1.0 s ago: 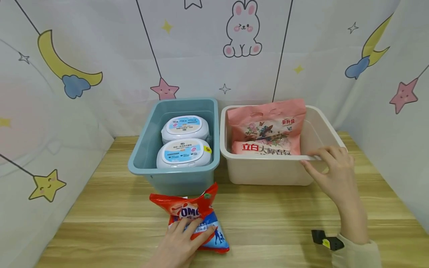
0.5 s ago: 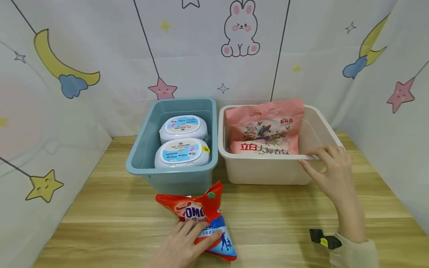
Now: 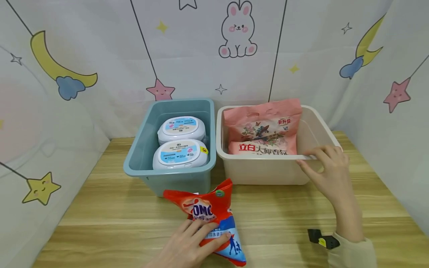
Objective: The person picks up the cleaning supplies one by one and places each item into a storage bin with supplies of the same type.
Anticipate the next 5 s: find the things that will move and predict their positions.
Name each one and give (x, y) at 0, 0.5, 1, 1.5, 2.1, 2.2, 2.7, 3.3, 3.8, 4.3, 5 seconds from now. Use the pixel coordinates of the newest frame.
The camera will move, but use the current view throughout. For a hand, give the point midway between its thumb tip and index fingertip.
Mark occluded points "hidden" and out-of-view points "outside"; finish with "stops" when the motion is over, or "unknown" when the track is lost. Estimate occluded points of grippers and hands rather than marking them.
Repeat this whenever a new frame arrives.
red and blue OMO detergent bag: (205, 226) (213, 224) (218, 223) (223, 220) (231, 217) (232, 216) (239, 208) (247, 200) (251, 189) (253, 177) (256, 157)
left hand: (223, 255) (232, 255) (236, 254) (240, 255) (247, 253) (248, 252) (253, 245) (259, 231) (261, 217) (262, 206) (263, 184)

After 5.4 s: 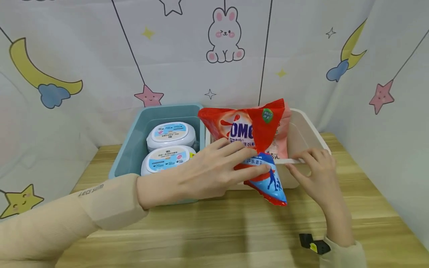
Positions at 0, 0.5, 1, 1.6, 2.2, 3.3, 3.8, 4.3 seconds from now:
red and blue OMO detergent bag: (245, 149) (244, 130) (245, 126) (252, 130) (252, 133) (247, 141) stops
left hand: (253, 176) (253, 151) (256, 141) (262, 141) (263, 141) (257, 156) (255, 161) (255, 160)

